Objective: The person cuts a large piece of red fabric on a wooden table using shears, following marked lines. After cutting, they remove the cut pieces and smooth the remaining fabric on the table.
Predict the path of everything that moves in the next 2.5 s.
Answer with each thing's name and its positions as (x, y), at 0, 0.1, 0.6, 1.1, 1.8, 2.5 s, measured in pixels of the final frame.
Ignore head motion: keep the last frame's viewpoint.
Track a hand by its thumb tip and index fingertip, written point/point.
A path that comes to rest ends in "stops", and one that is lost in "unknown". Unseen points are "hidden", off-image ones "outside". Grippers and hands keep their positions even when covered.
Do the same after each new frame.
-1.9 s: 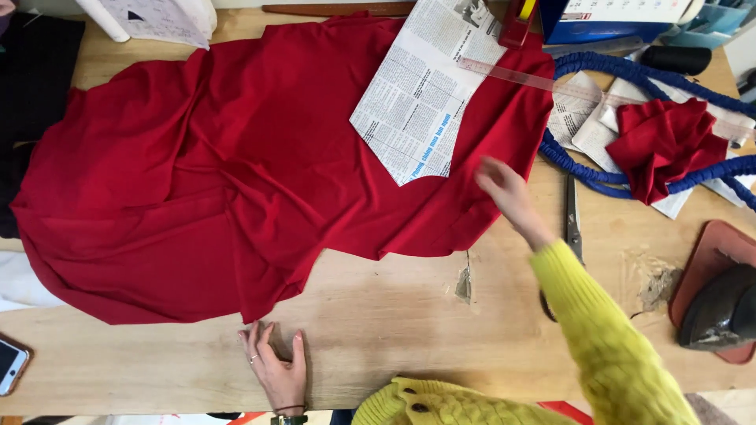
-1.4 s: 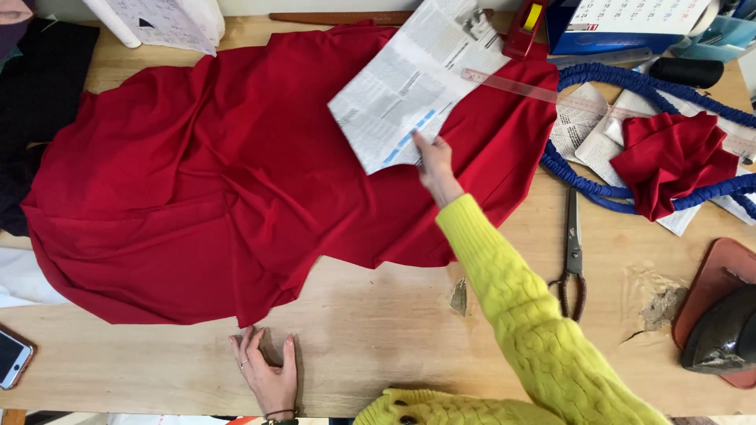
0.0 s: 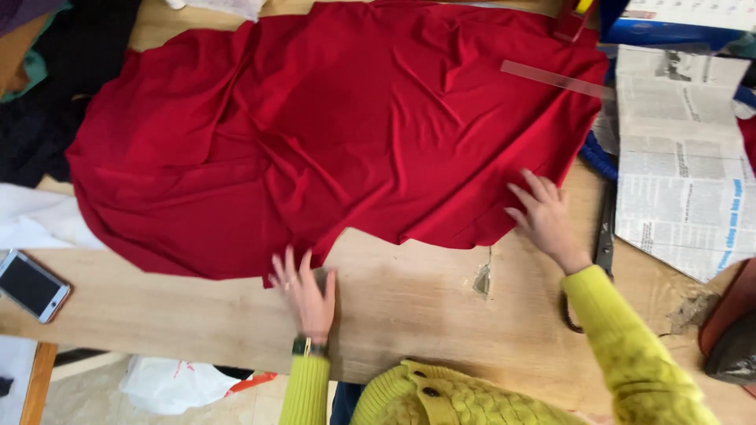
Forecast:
large red fabric: (331, 136) (330, 138) (315, 146) (292, 154) (294, 216) (333, 156)
left hand: (333, 270)/(308, 250) (321, 248)/(297, 229) (287, 259)/(256, 237) (192, 278)/(158, 265) (132, 331)/(114, 340) (252, 70)/(233, 69)
right hand: (507, 210)/(510, 186) (487, 206)/(493, 186) (449, 230)/(459, 214) (345, 319)/(352, 284) (455, 406)/(461, 397) (613, 203)/(620, 205)

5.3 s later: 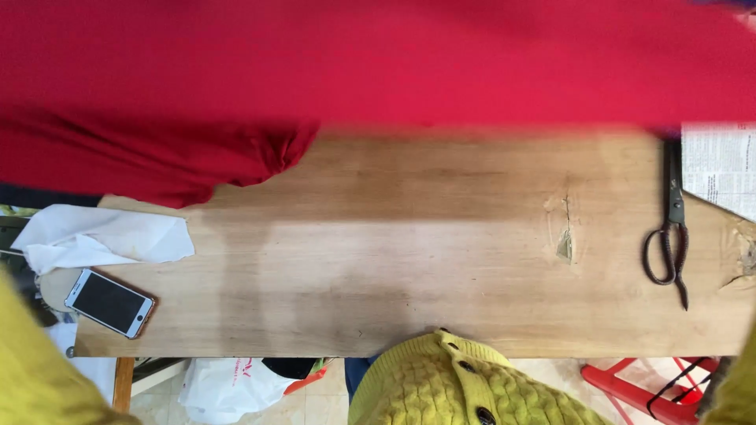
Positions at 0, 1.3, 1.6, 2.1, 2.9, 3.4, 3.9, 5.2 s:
large red fabric: (354, 77) (350, 188) (353, 185) (351, 179) (363, 170) (358, 164) (360, 179) (350, 174)
right hand: (736, 188)/(741, 179) (562, 243)/(571, 227) (555, 216)/(568, 196) (590, 207)/(585, 181) (620, 147)/(613, 143) (586, 223)/(597, 208) (621, 280)/(629, 268) (601, 263)/(603, 265)

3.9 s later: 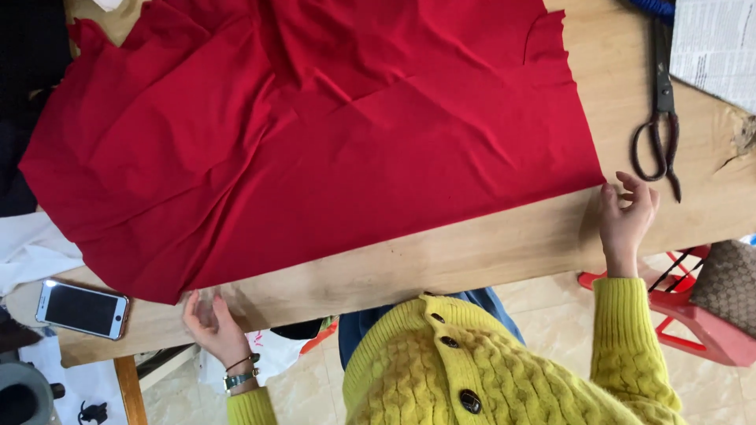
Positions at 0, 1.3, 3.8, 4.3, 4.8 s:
large red fabric: (313, 130) (301, 126) (306, 5) (312, 86) (320, 118)
left hand: (216, 299)/(198, 295) (161, 253)/(189, 261) outside/(14, 90) (167, 231)/(148, 242) (183, 288)/(143, 282)
right hand: (611, 188)/(618, 174) (589, 175)/(591, 176) (645, 16)/(650, 11) (582, 143)/(581, 138) (592, 204)/(599, 197)

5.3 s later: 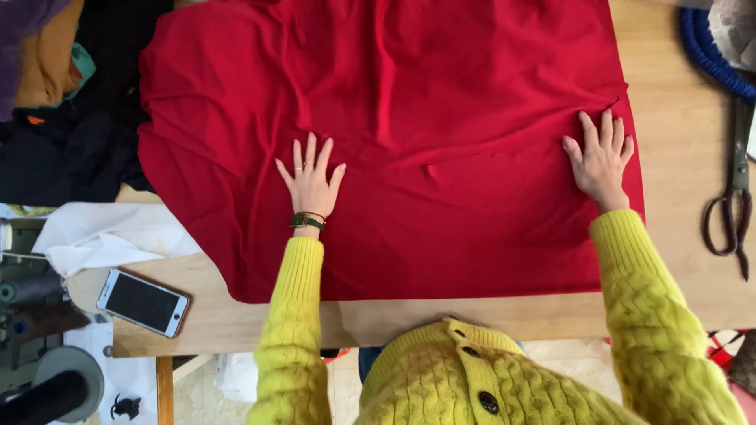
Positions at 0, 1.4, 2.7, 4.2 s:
large red fabric: (396, 148) (393, 191) (386, 151) (408, 166)
left hand: (343, 167)/(329, 142) (244, 299)/(228, 274) (532, 309)/(533, 284) (393, 266)/(365, 246)
right hand: (569, 139)/(585, 115) (645, 259)/(664, 243) (538, 220)/(542, 197) (603, 227)/(620, 193)

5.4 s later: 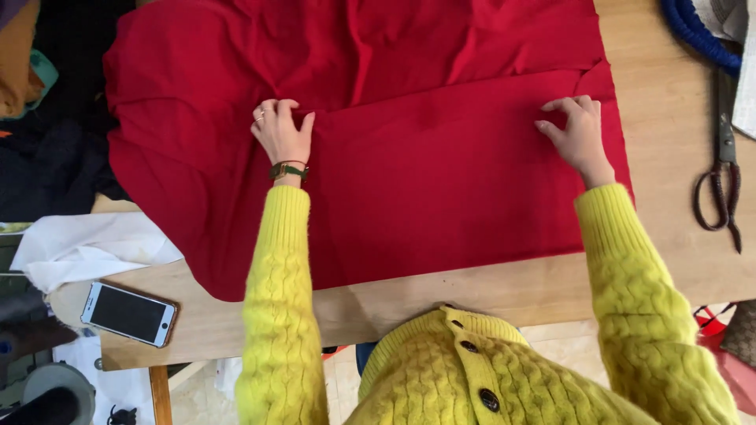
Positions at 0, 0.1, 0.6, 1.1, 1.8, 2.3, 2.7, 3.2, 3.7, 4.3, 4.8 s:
left hand: (310, 114)/(296, 109) (307, 112)/(301, 113) (292, 103)/(294, 103) (297, 89)/(297, 89) (285, 243)/(260, 227) (333, 243)/(303, 221) (344, 247)/(314, 221) (338, 248)/(307, 223) (338, 249)/(309, 224) (337, 250)/(308, 224) (307, 262)/(276, 241)
right hand: (540, 123)/(548, 107) (535, 120)/(545, 110) (549, 114)/(555, 114) (539, 94)/(545, 91) (622, 219)/(638, 205) (652, 198)/(630, 186) (621, 230)/(632, 217) (652, 172)/(648, 166) (610, 87)/(616, 87) (572, 136)/(587, 110) (627, 213)/(653, 193)

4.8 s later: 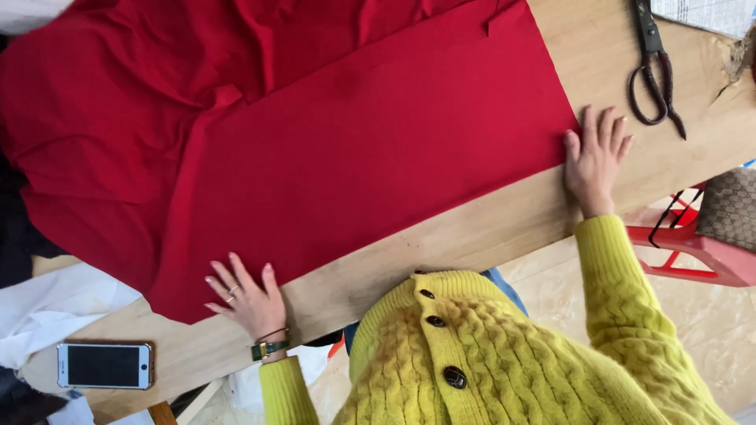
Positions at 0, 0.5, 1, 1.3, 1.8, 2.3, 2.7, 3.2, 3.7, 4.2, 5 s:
large red fabric: (283, 130) (288, 136) (307, 148) (309, 145) (296, 127) (302, 117) (316, 107) (313, 123) (307, 128) (301, 134) (293, 129)
left hand: (269, 268)/(230, 257) (261, 294)/(226, 287) (243, 313)/(211, 309) (266, 284)/(229, 279) (233, 273)/(199, 264) (361, 235)/(329, 215) (417, 189)/(388, 166) (396, 191)/(364, 172) (219, 266)/(185, 265) (254, 239)/(221, 235) (241, 174)/(213, 153)
right hand: (568, 132)/(588, 105) (602, 141)/(599, 132) (579, 134)/(580, 128) (581, 140)/(581, 127) (575, 154)/(581, 142) (601, 154)/(607, 146) (580, 144)/(589, 120) (542, 147)/(552, 106) (542, 146)/(551, 104) (550, 149)/(573, 115) (541, 144)/(558, 112)

